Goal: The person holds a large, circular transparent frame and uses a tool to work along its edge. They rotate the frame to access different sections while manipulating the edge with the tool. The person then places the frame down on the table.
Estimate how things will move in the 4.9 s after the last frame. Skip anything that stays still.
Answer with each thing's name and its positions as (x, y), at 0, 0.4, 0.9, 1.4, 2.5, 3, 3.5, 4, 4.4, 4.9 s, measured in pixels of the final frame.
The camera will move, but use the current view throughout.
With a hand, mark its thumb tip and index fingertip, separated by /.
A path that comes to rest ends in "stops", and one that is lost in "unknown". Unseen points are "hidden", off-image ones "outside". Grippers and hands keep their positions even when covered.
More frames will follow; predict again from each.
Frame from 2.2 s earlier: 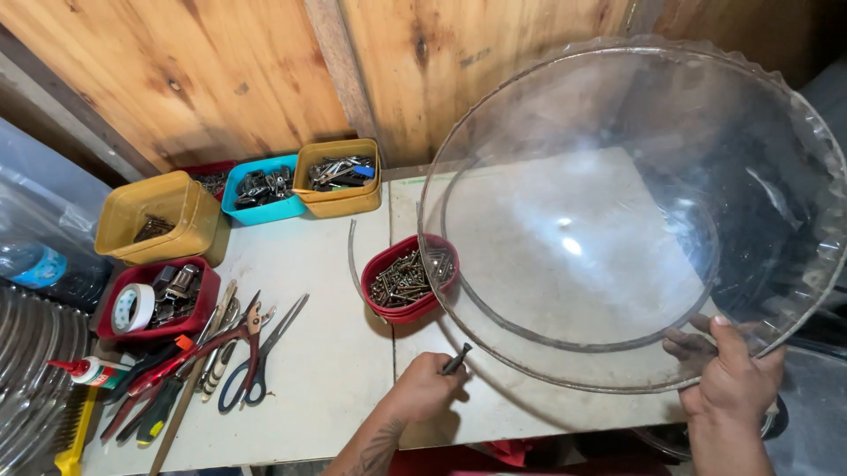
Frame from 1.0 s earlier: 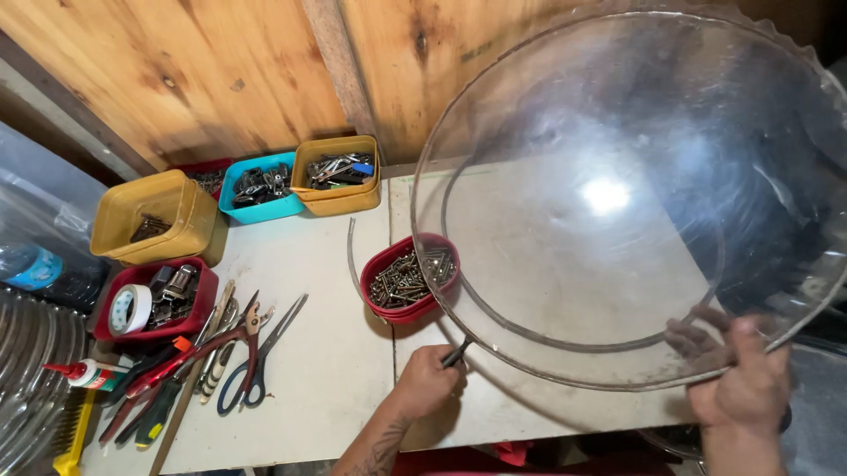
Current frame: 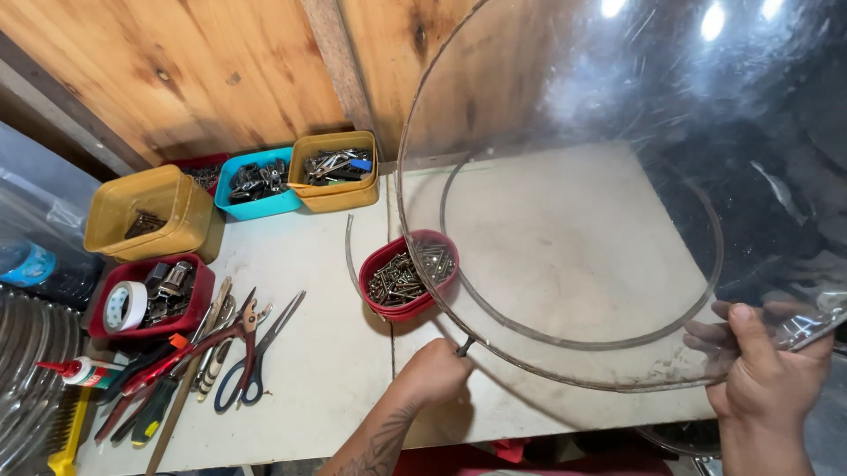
large round transparent drumhead frame: (648, 152) (651, 151) (644, 178) (649, 159) (617, 176) (633, 162) (646, 153) (635, 202) (643, 192) (652, 162)
small dark metal pliers: (464, 348) (460, 354) (456, 360) (469, 355) (440, 355) (458, 347) (463, 343) (451, 348) (455, 354) (466, 347)
left hand: (466, 366)/(468, 380) (451, 375)/(454, 379) (467, 372)/(469, 380) (473, 375)/(474, 387) (451, 367)/(449, 378) (456, 369)/(466, 377) (470, 362)/(460, 372) (444, 371)/(454, 376) (460, 368)/(467, 378) (455, 376)/(468, 384)
right hand: (737, 306)/(771, 304) (737, 306)/(771, 306) (732, 309)/(762, 311) (738, 314)/(770, 317) (697, 295)/(718, 298) (711, 303)/(736, 304) (714, 311)/(739, 310) (728, 304)/(747, 302) (722, 308)/(758, 304) (725, 318)/(761, 314)

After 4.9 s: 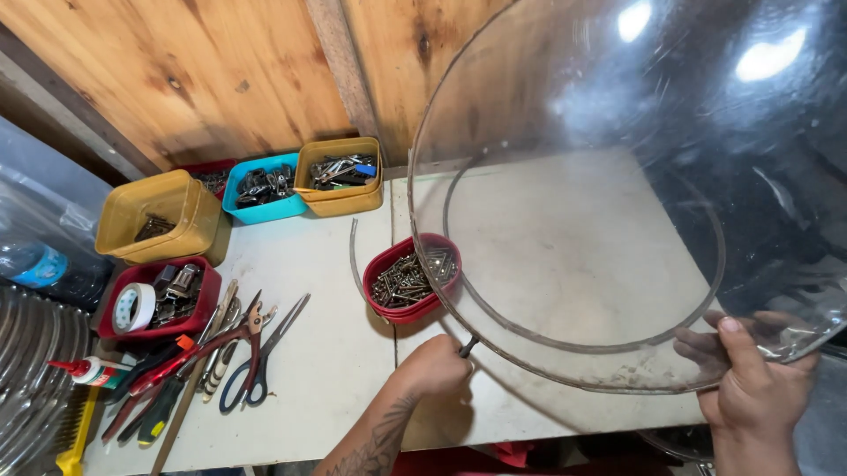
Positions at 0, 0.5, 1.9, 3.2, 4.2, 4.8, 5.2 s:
large round transparent drumhead frame: (651, 165) (651, 182) (653, 162) (645, 165) (647, 182) (646, 195) (644, 194)
right hand: (725, 319)/(760, 315) (723, 317)/(754, 314) (720, 329)/(745, 329) (748, 301)/(778, 305) (744, 309)/(764, 318) (741, 310)/(779, 323) (730, 313)/(766, 312)

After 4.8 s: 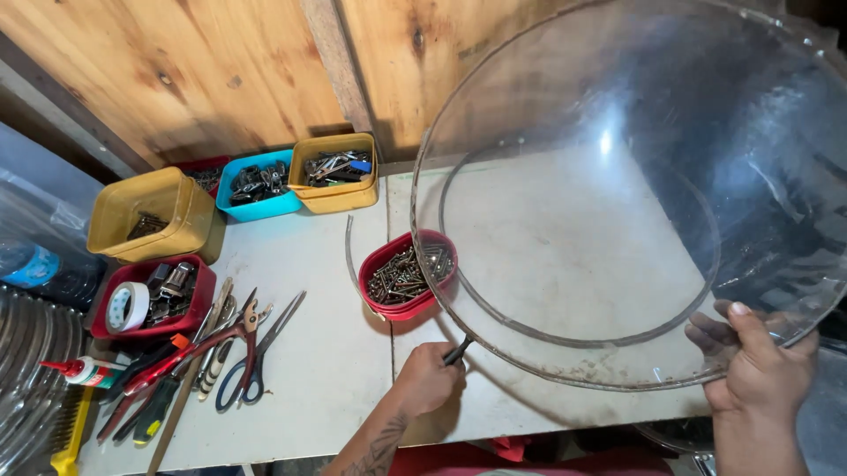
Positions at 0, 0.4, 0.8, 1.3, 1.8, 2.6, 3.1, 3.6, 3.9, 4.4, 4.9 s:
large round transparent drumhead frame: (642, 189) (639, 188) (647, 162) (641, 188) (641, 181) (651, 155) (639, 193) (645, 169) (649, 153) (645, 189) (648, 177)
left hand: (447, 372)/(458, 379) (467, 368)/(473, 377) (459, 369)/(466, 382) (459, 364)/(469, 368) (459, 369)/(469, 376) (459, 360)/(464, 369) (450, 368)/(461, 369) (468, 365)/(473, 376) (465, 365)/(470, 376) (451, 369)/(467, 372) (469, 366)/(472, 379)
right hand: (736, 304)/(773, 316) (725, 307)/(761, 305) (731, 311)/(757, 319) (719, 309)/(742, 316) (718, 309)/(732, 322) (719, 318)/(729, 331) (742, 287)/(767, 289) (751, 298)/(797, 291) (747, 310)/(752, 312) (738, 309)/(775, 318) (738, 311)/(764, 320)

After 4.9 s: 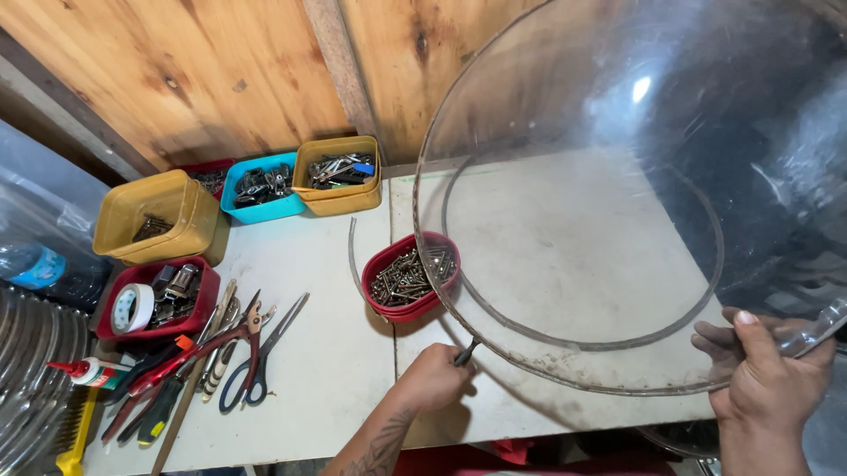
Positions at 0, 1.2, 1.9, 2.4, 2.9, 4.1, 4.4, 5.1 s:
left hand: (472, 367)/(474, 380) (474, 371)/(479, 381) (456, 376)/(471, 381) (465, 374)/(461, 389) (461, 370)/(466, 378) (459, 382)/(469, 388) (457, 377)/(464, 383) (460, 373)/(465, 385)
right hand: (743, 313)/(768, 322) (738, 317)/(761, 328) (735, 317)/(758, 330) (731, 305)/(763, 309) (734, 314)/(771, 315) (727, 320)/(763, 323) (727, 324)/(762, 328) (751, 304)/(787, 308)

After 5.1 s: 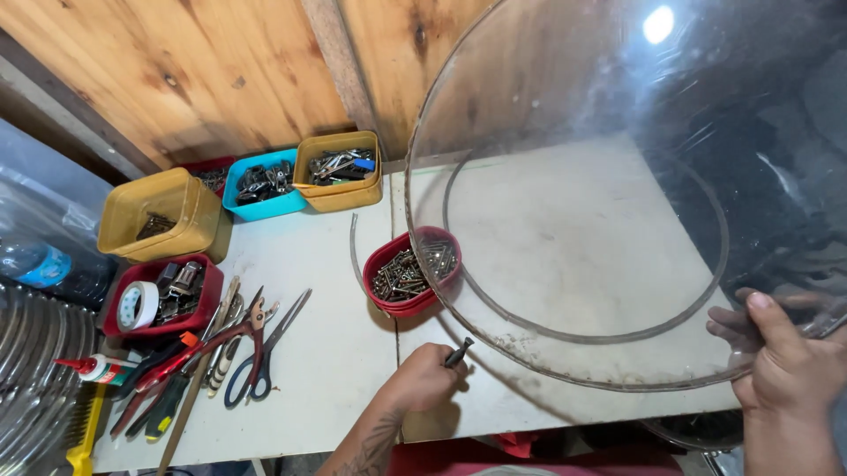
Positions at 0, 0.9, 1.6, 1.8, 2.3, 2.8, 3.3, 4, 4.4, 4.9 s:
large round transparent drumhead frame: (651, 159) (655, 148) (654, 174) (652, 175) (655, 153) (647, 153) (649, 151) (642, 203) (647, 189) (655, 170)
right hand: (755, 295)/(793, 300) (758, 315)/(786, 319) (749, 306)/(780, 314) (743, 306)/(774, 315) (746, 311)/(774, 316) (741, 306)/(768, 313) (742, 309)/(770, 314) (734, 310)/(760, 320) (739, 313)/(763, 323) (741, 319)/(768, 326)

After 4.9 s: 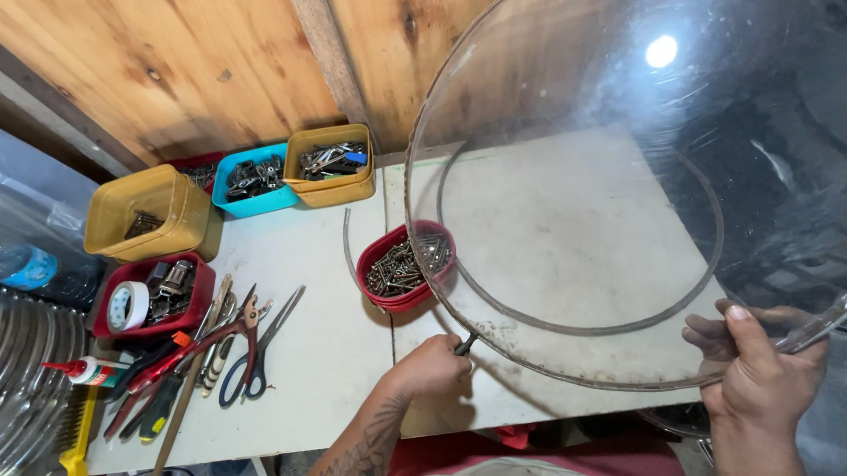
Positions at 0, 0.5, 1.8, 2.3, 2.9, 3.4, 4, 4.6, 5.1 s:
large round transparent drumhead frame: (648, 159) (647, 151) (644, 144) (645, 159) (638, 144) (642, 140) (646, 147) (642, 154) (642, 143)
small dark metal pliers: (466, 345) (468, 344) (466, 343) (459, 351) (449, 345) (459, 339) (455, 341) (447, 339) (453, 332)
left hand: (461, 367)/(462, 370) (462, 363)/(460, 372) (459, 364)/(463, 375) (450, 378)/(456, 378) (448, 370)/(457, 372) (455, 361)/(466, 365) (445, 365)/(456, 367) (449, 357)/(458, 363) (449, 351)/(460, 360)
right hand: (734, 307)/(761, 314) (735, 307)/(762, 315) (736, 320)/(763, 327) (731, 315)/(762, 315) (762, 279)/(764, 283) (771, 285)/(771, 287) (762, 288)/(760, 295) (748, 280)/(780, 284) (748, 283)/(783, 281)

